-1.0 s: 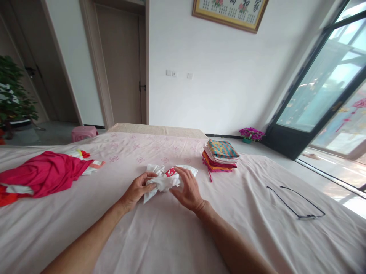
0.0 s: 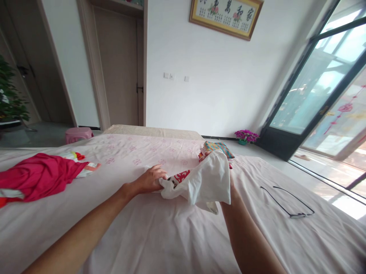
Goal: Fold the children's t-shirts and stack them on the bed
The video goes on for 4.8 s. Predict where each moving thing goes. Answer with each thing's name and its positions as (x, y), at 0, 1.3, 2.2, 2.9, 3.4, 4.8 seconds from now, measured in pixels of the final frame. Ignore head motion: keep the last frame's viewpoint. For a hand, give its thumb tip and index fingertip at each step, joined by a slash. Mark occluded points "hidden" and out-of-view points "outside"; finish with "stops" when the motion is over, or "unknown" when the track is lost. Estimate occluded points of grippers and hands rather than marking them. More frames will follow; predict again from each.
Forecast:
white t-shirt with CHINA print: (197, 183) (155, 163) (153, 185) (154, 188) (154, 189) (149, 185)
left hand: (165, 187)/(166, 183) (109, 177)/(115, 170) (78, 216)/(89, 215) (147, 167)/(146, 161) (136, 163)/(132, 159) (85, 224)/(92, 219)
right hand: (214, 152)/(204, 156) (189, 160)/(190, 160) (208, 212)/(199, 209) (174, 173)/(178, 165) (180, 175)/(183, 166) (200, 213)/(192, 212)

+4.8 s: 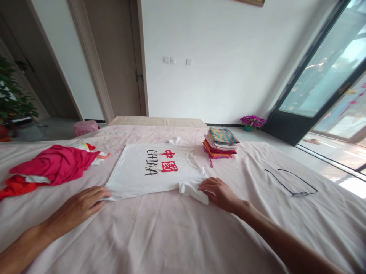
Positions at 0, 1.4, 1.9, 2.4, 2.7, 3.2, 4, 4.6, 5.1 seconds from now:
left hand: (105, 202)/(110, 198) (120, 159)/(117, 159) (118, 169)/(117, 163) (142, 171)/(146, 165) (154, 179)/(154, 167) (139, 172)/(138, 162) (134, 169)/(131, 160) (133, 170)/(131, 161) (127, 154)/(128, 150)
right hand: (205, 192)/(198, 191) (190, 153)/(191, 157) (198, 166)/(197, 160) (183, 164)/(182, 158) (176, 168)/(176, 159) (181, 165)/(181, 157) (181, 164)/(181, 155) (186, 163)/(188, 155) (191, 150)/(189, 148)

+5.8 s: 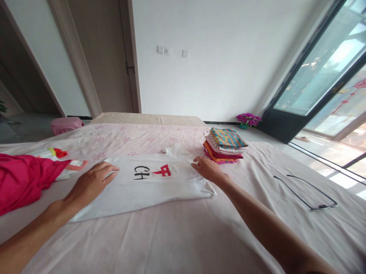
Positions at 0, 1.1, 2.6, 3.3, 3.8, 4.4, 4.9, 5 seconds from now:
white t-shirt with CHINA print: (149, 183) (150, 183) (149, 182) (142, 182) (143, 184) stops
left hand: (117, 174)/(118, 170) (102, 189)/(102, 178) (102, 187)/(101, 186) (168, 189)/(174, 187) (179, 171)/(176, 166) (174, 162)/(174, 161) (172, 190)/(177, 175) (172, 188)/(177, 181)
right hand: (193, 164)/(195, 162) (204, 181)/(203, 175) (190, 164)/(190, 161) (189, 161)/(186, 154) (188, 162)/(184, 152) (197, 175)/(195, 170) (202, 176)/(197, 177) (203, 176)/(199, 178)

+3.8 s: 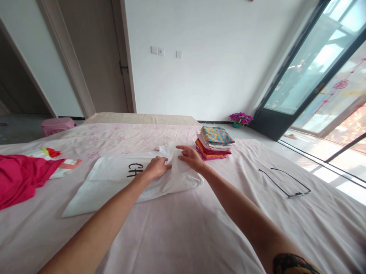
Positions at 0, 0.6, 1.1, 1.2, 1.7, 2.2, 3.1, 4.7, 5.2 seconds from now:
left hand: (171, 166)/(168, 162) (166, 158)/(166, 157) (164, 184)/(169, 170) (164, 182)/(169, 176) (158, 174)/(163, 172) (156, 172)/(162, 165) (161, 176)/(166, 179) unknown
right hand: (179, 158)/(175, 149) (188, 170)/(186, 165) (193, 171)/(188, 172) (193, 171)/(189, 173) (195, 173)/(186, 171) (191, 174)/(186, 172) (194, 179)/(185, 182) (173, 150)/(175, 148) (183, 167)/(180, 164)

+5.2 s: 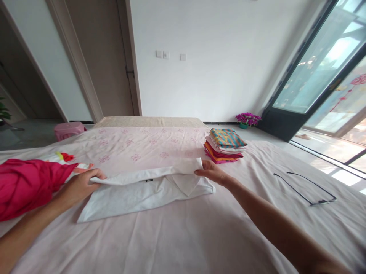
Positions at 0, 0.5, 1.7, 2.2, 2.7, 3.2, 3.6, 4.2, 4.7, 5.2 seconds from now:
white t-shirt with CHINA print: (150, 191) (149, 193) (150, 192) (151, 189) (149, 191) (150, 191) (157, 188) (150, 190) (149, 190) (158, 187)
right hand: (195, 172)/(191, 168) (201, 185)/(197, 182) (206, 164)/(203, 158) (196, 175)/(191, 172) (186, 178)/(181, 178) (178, 178)/(174, 166) (173, 190)/(168, 173) (182, 185)/(181, 171) stops

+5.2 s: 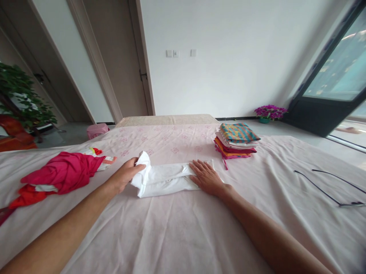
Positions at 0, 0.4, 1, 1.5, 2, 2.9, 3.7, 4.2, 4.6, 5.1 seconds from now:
white t-shirt with CHINA print: (169, 177) (181, 177) (183, 177) (180, 178) (162, 179) (174, 180) (188, 180) (187, 182) (185, 182) (188, 180)
left hand: (148, 166)/(146, 163) (172, 172)/(170, 168) (177, 177)/(178, 165) (159, 169)/(153, 161) (147, 173)/(146, 169) (171, 164)/(165, 152) (186, 172)/(184, 162) (183, 173)/(186, 164) (183, 178)/(182, 167) (185, 169)/(186, 164)
right hand: (192, 177)/(190, 165) (192, 177)/(191, 165) (191, 177)/(191, 166) (192, 175)/(191, 165) (185, 187)/(179, 176) (177, 167)/(172, 169) (190, 173)/(187, 168) (190, 171)/(185, 160) (191, 177)/(187, 166) (202, 167)/(201, 168)

